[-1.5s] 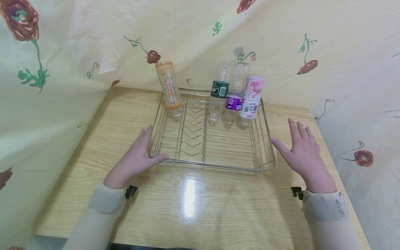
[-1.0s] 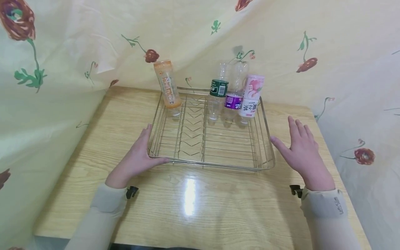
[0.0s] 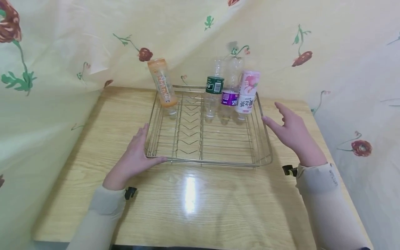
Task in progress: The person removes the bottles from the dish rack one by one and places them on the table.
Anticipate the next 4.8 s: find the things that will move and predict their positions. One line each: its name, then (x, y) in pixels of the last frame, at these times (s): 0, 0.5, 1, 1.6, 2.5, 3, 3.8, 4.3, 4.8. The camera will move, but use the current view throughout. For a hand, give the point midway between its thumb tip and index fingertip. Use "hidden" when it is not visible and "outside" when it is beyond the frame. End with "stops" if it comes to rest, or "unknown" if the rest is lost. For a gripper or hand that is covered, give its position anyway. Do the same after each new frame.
right hand: (277, 109) (273, 102) (269, 98) (264, 94) (261, 91) (259, 91) (257, 92) stops

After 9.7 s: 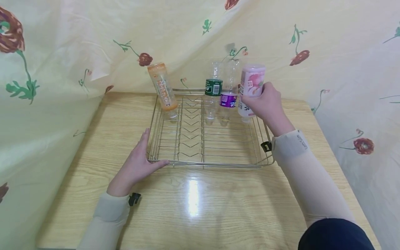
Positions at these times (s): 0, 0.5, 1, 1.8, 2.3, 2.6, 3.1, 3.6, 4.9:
pink and white peach tea bottle: (251, 94) (250, 94) (248, 96) (243, 100) (240, 104) (237, 107) (231, 113) (227, 119) (222, 126)
right hand: (255, 94) (254, 95) (253, 98) (249, 105) (247, 108) (243, 111) (239, 118) (235, 122) (229, 128)

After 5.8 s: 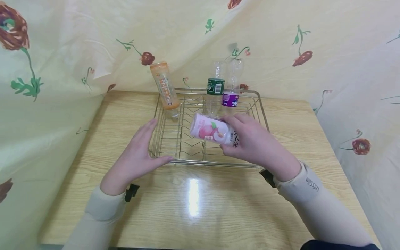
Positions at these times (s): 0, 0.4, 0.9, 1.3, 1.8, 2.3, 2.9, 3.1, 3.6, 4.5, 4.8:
pink and white peach tea bottle: (219, 132) (218, 134) (216, 137) (215, 137) (212, 139) (209, 141) (207, 144) (205, 145) (204, 146) (203, 146) (200, 144)
left hand: (172, 138) (176, 139) (185, 140) (190, 140) (196, 140) (201, 143) (207, 146) (207, 146) (204, 143) (201, 141) (197, 141)
right hand: (227, 133) (226, 136) (224, 138) (224, 138) (222, 140) (219, 142) (215, 145) (213, 145) (210, 147) stops

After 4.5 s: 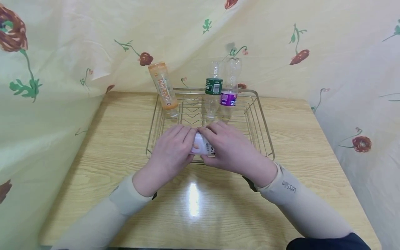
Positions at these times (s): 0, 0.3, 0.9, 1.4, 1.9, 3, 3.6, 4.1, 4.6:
pink and white peach tea bottle: (201, 144) (198, 142) (192, 139) (189, 137) (184, 134) (171, 120) (160, 115) (150, 110) (141, 106)
left hand: (200, 140) (195, 139) (189, 140) (186, 140) (181, 138) (168, 128) (161, 123) (151, 120) (144, 117)
right hand: (206, 144) (207, 142) (212, 140) (218, 137) (225, 136) (237, 139) (245, 141) (252, 141) (258, 143)

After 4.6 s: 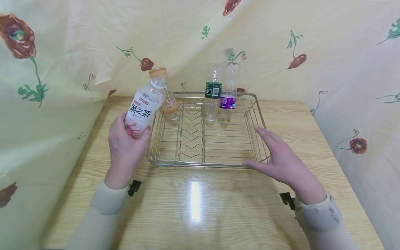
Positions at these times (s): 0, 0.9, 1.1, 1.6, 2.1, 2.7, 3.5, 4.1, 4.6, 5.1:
pink and white peach tea bottle: (143, 110) (130, 108) (128, 108) (124, 109) (123, 109) (120, 112) (121, 115) stops
left hand: (145, 120) (139, 119) (138, 119) (135, 119) (135, 120) (134, 120) (134, 122) stops
right hand: (257, 145) (266, 148) (267, 149) stops

